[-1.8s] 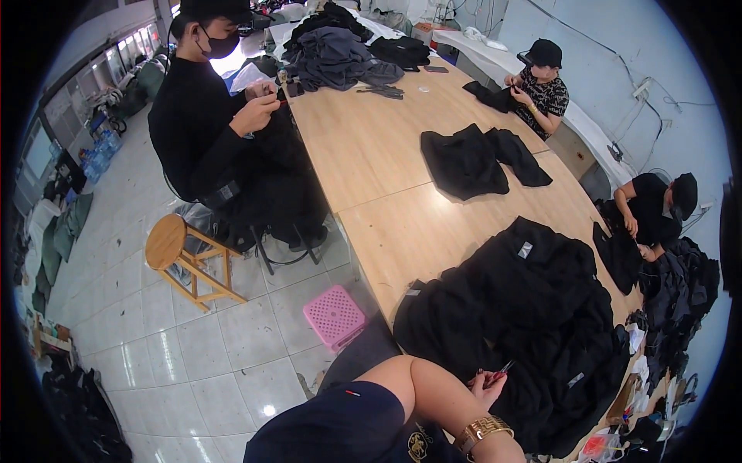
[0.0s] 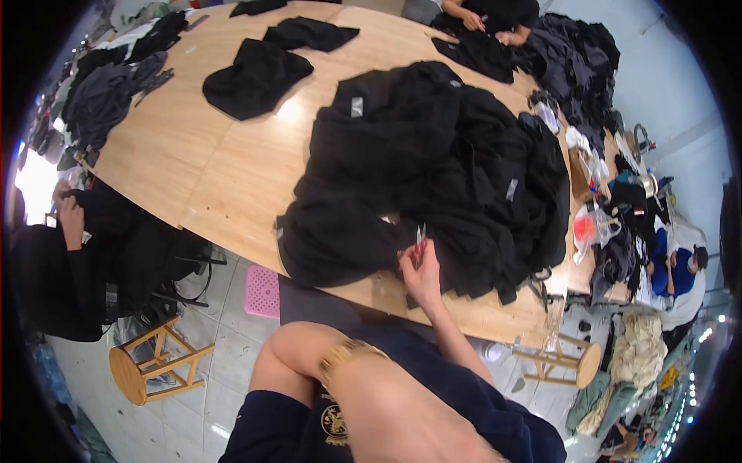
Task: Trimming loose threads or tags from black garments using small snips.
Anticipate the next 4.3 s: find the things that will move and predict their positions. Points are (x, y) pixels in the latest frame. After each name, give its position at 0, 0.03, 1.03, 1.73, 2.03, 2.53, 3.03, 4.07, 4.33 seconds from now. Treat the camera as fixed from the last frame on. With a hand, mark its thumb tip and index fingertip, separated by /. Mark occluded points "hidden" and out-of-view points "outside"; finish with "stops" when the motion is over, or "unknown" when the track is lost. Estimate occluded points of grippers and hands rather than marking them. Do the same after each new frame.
red-handled thread snips: (419, 244) (424, 244) (421, 255) (407, 204) (402, 172) (425, 215) (408, 211) (421, 219) (391, 232)
black garment piece: (336, 240) (336, 240) (328, 239) (328, 233) (326, 229) (320, 194) (322, 199) stops
left hand: outside outside (294, 298)/(283, 289) (401, 294)/(407, 299) (390, 241)/(422, 252) (344, 203)/(353, 210) (344, 225)/(360, 223) (340, 215)/(353, 220) (336, 216)/(352, 216)
right hand: (403, 253)/(413, 254) (406, 252)/(416, 253) (401, 270)/(419, 262) (385, 217)/(402, 213) (379, 185)/(399, 184) (385, 225)/(402, 230) (374, 234)/(389, 230) (390, 244)/(411, 243) (384, 241)/(398, 243)

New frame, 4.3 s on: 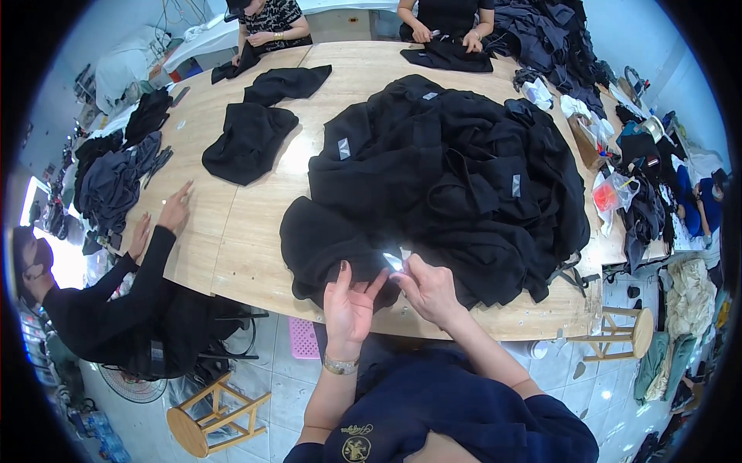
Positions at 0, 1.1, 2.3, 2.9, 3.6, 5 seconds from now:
red-handled thread snips: (399, 264) (388, 272) (408, 250) (418, 247) (399, 266) (404, 256)
left hand: (341, 263)/(357, 259) (341, 265)/(360, 259) (375, 273)/(366, 261) (367, 267)/(371, 257) (354, 265)/(369, 255) (362, 270)/(367, 260)
right hand: (393, 274)/(408, 272) (382, 286)/(408, 281) (390, 269)/(389, 271) (398, 267)/(395, 269) (393, 277)/(412, 272) (396, 262)/(392, 252)

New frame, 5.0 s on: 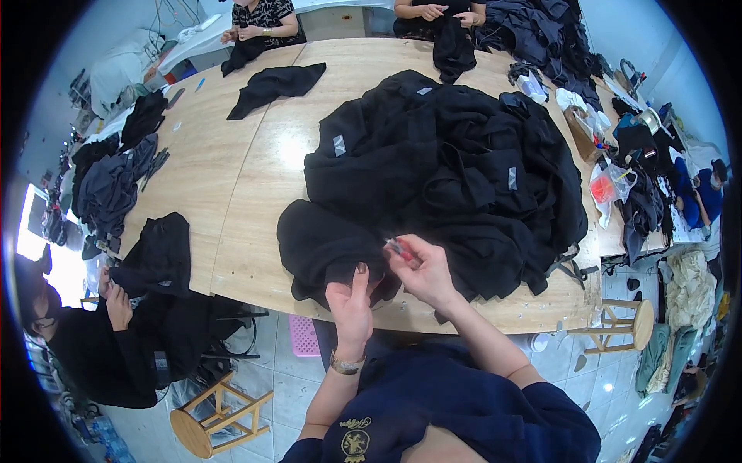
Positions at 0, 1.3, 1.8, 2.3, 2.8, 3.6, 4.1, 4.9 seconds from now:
red-handled thread snips: (401, 251) (391, 262) (397, 262) (387, 307) (383, 297) (375, 282) (421, 251) (403, 258)
left hand: (359, 265)/(364, 255) (349, 264)/(362, 260) (343, 267)/(354, 257) (351, 266)/(360, 266) (357, 273)/(362, 271) (365, 282)/(354, 264) (364, 270)/(359, 254) (357, 268)/(354, 252)
right hand: (393, 257)/(389, 248) (387, 273)/(403, 265) (387, 275)/(402, 268) (383, 300)/(379, 283) (377, 292)/(374, 274) (389, 274)/(380, 260) (403, 256)/(407, 247) (398, 269)/(401, 262)

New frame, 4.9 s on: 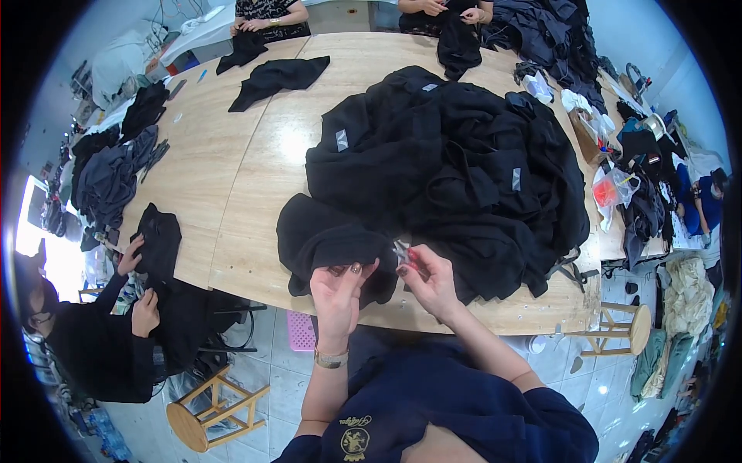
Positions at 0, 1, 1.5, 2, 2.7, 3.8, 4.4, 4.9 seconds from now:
red-handled thread snips: (405, 257) (391, 260) (386, 276) (387, 273) (383, 285) (396, 269) (377, 285) (391, 264)
left hand: (358, 266)/(355, 250) (366, 271)/(361, 253) (367, 279)/(365, 260) (357, 270)/(364, 261) (354, 268)/(358, 261) (365, 271)/(364, 257) (359, 272)/(357, 260) (361, 267)/(360, 254)
right hand: (399, 267)/(402, 261) (386, 275)/(399, 266) (392, 268)/(381, 258) (387, 270)/(384, 249) (382, 282)/(376, 260) (389, 269)/(389, 257) (394, 270)/(383, 259) (389, 263)/(386, 255)

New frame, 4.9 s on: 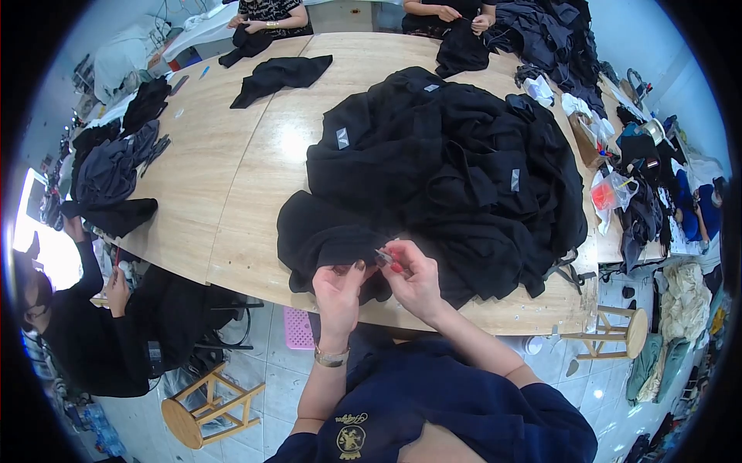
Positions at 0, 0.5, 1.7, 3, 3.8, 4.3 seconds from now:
red-handled thread snips: (391, 260) (444, 245) (377, 294) (385, 279) (382, 295) (401, 246)
left hand: (361, 263)/(360, 250) (343, 259)/(347, 249) (351, 264)/(355, 256) (340, 260)/(343, 259) (328, 259)/(344, 246) (348, 259)/(348, 248)
right hand: (389, 260)/(386, 252) (424, 255)/(416, 259) (376, 288)/(370, 271) (375, 278)/(380, 254) (368, 279)/(379, 248) (378, 262)/(374, 261)

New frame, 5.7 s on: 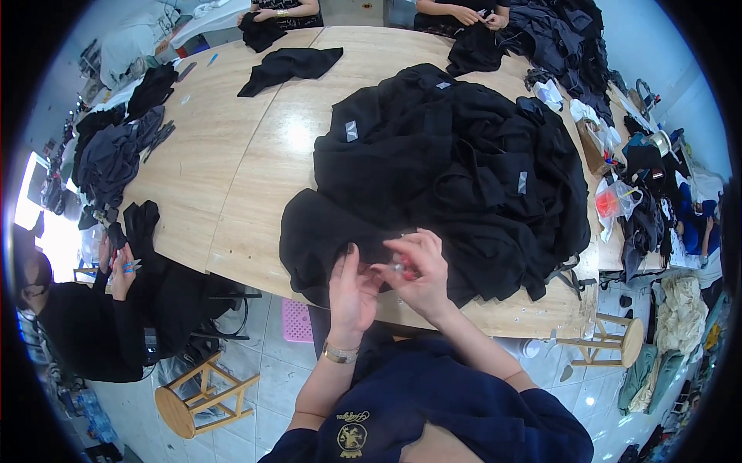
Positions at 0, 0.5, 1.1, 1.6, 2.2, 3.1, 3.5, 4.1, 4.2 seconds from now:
red-handled thread snips: (400, 269) (407, 261) (392, 263) (409, 250) (400, 312) (401, 269) (394, 263) stops
right hand: (385, 260)/(392, 248) (393, 270)/(403, 258) (387, 275)/(412, 267) (391, 271)/(409, 265) (395, 299)/(399, 295) (390, 285)/(406, 274) (389, 274)/(410, 269) stops

